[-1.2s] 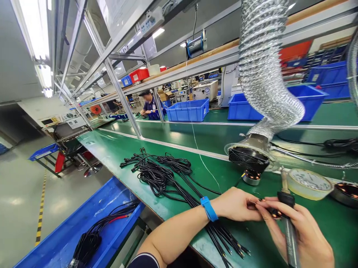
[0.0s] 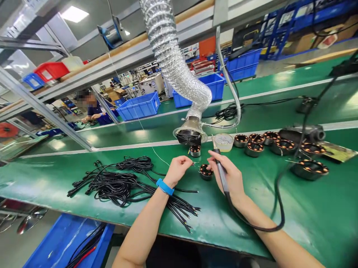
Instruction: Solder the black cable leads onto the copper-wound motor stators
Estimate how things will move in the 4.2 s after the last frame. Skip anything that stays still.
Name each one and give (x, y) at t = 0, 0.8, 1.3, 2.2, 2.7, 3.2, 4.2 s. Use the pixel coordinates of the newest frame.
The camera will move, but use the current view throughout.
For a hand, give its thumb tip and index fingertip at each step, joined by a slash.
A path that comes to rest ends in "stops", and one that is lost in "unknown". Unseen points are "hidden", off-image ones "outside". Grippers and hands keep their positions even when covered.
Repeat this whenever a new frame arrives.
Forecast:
soldering iron: (221, 170) (225, 175) (230, 174) (230, 175) (229, 175) (208, 167) (207, 174)
left hand: (194, 162)/(193, 166) (194, 162)/(193, 166) (194, 162)/(193, 166) (194, 162)/(194, 166) (194, 162)/(194, 166) (197, 165)/(198, 165) (198, 169)/(198, 171)
right hand: (211, 163)/(208, 153) (211, 167)/(204, 167) (215, 165)/(207, 165) (214, 165)/(207, 165) (212, 165)/(205, 163) (199, 165)/(197, 147) (201, 170)/(193, 159)

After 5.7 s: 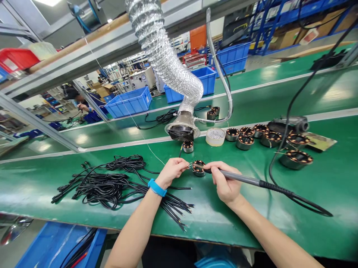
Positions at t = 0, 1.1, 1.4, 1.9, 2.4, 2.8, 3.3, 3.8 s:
soldering iron: (232, 176) (232, 176) (231, 176) (199, 169) (201, 174) (206, 171) (206, 169) (236, 176)
right hand: (213, 166)/(205, 169) (212, 166)/(204, 168) (212, 165)/(204, 167) (195, 165)/(187, 154) (196, 170)/(187, 159) (197, 171)/(193, 158) (198, 168)/(194, 155) (217, 165)/(209, 168)

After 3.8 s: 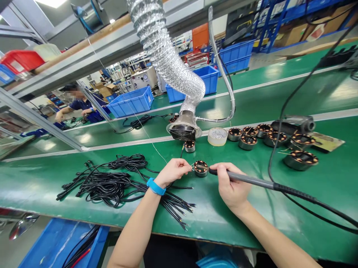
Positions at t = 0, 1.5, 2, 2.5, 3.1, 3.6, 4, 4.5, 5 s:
soldering iron: (238, 176) (228, 176) (206, 167) (209, 167) (208, 167) (204, 163) (205, 168) stops
thin solder wire: (157, 150) (157, 150) (157, 150) (157, 150) (158, 151) (134, 154) (135, 157) (148, 152) (151, 154)
left hand: (194, 168)/(189, 171) (195, 167)/(190, 171) (192, 162)/(187, 168) (193, 166)/(186, 166) (192, 160)/(188, 164) (192, 163)/(190, 162) (192, 159)/(191, 165) stops
right hand: (219, 165)/(211, 168) (211, 163)/(206, 160) (198, 168)/(194, 155) (199, 168)/(198, 154) (199, 167)/(197, 154) (192, 167)/(192, 151) (194, 164)/(195, 153) (198, 167)/(196, 155) (198, 168)/(196, 155)

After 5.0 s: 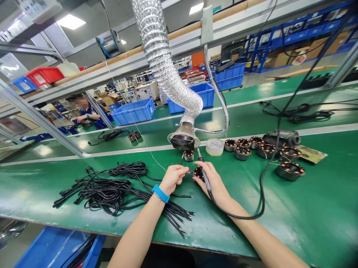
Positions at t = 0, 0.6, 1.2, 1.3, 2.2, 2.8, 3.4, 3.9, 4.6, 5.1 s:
soldering iron: (205, 177) (211, 173) (226, 167) (225, 166) (222, 168) (222, 166) (220, 165) (218, 166) stops
copper-wound motor stator: (199, 174) (192, 170) (193, 164) (191, 162) (169, 133) (134, 138) stops
copper-wound motor stator: (189, 156) (189, 156) (190, 155) (189, 155) (165, 131) (130, 136) stops
coiled black cable: (131, 170) (131, 170) (131, 170) (131, 170) (131, 170) (131, 170) (133, 168) (113, 121) (111, 134) (111, 134)
thin solder wire: (155, 159) (151, 155) (151, 150) stops
left hand: (191, 167)/(188, 172) (186, 155)/(185, 160) (196, 170)/(193, 164) (196, 168)/(193, 161) (168, 137)/(166, 136) (131, 158)/(135, 155) (125, 173)/(130, 163) (117, 131)/(115, 128) (116, 166)/(117, 162) (133, 173)/(140, 169)
right hand: (197, 176)/(195, 163) (200, 169)/(201, 159) (216, 161)/(216, 151) (215, 161)/(216, 151) (219, 162)/(214, 154) (215, 162)/(213, 153) (211, 163)/(211, 152) unknown

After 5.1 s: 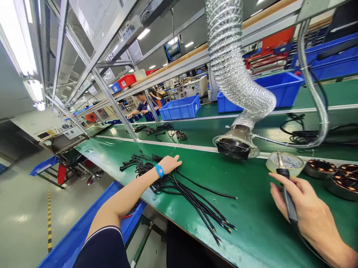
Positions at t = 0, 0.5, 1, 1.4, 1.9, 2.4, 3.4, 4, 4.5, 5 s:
soldering iron: (287, 194) (284, 194) (287, 196) (349, 195) (337, 191) (321, 206) (280, 201) (266, 196) stops
copper-wound motor stator: (319, 169) (319, 169) (319, 169) (319, 169) (321, 169) (305, 194) (247, 189) stops
thin solder wire: (175, 147) (175, 147) (175, 147) (175, 147) (198, 147) (202, 155) (210, 158) (200, 155) (214, 155) (212, 154)
left hand: (173, 166)/(179, 164) (186, 187)/(187, 182) (208, 192)/(207, 187) (220, 190)/(219, 191) (228, 177)/(228, 185) (228, 169)/(232, 175) (244, 178)/(241, 187) (236, 175)/(233, 181) (246, 183)/(243, 187) (241, 177)/(238, 181)
right hand: (273, 186)/(271, 172) (272, 186)/(269, 175) (279, 186)/(272, 176) (333, 190)/(340, 174) (341, 196)/(332, 175) (307, 201)/(309, 184) (253, 189)/(262, 176) (250, 193)/(251, 177) stops

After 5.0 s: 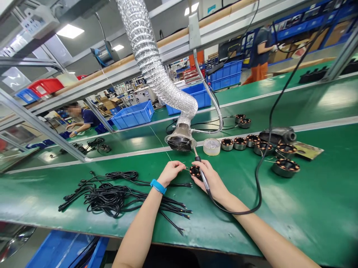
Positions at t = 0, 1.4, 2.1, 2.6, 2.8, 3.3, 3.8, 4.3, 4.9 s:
soldering iron: (202, 174) (202, 175) (206, 171) (198, 173) (194, 172) (193, 166) (194, 168) stops
copper-wound motor stator: (195, 172) (195, 173) (197, 171) (191, 172) (189, 171) (188, 168) (189, 168) stops
thin solder wire: (166, 152) (164, 151) (160, 155) (145, 148) (149, 148) (156, 147) (163, 147) (160, 149) (158, 148)
left hand: (188, 165)/(187, 169) (191, 166)/(190, 168) (186, 182)/(185, 182) (178, 164)/(179, 163) (178, 165)/(180, 164) (182, 167)/(182, 167) (181, 163)/(182, 169) (183, 167)/(183, 167) (182, 167)/(183, 166)
right hand: (195, 176)/(192, 164) (195, 178)/(191, 167) (196, 173)/(196, 163) (191, 175)/(188, 164) (185, 171)/(183, 161) (184, 163)/(184, 156) stops

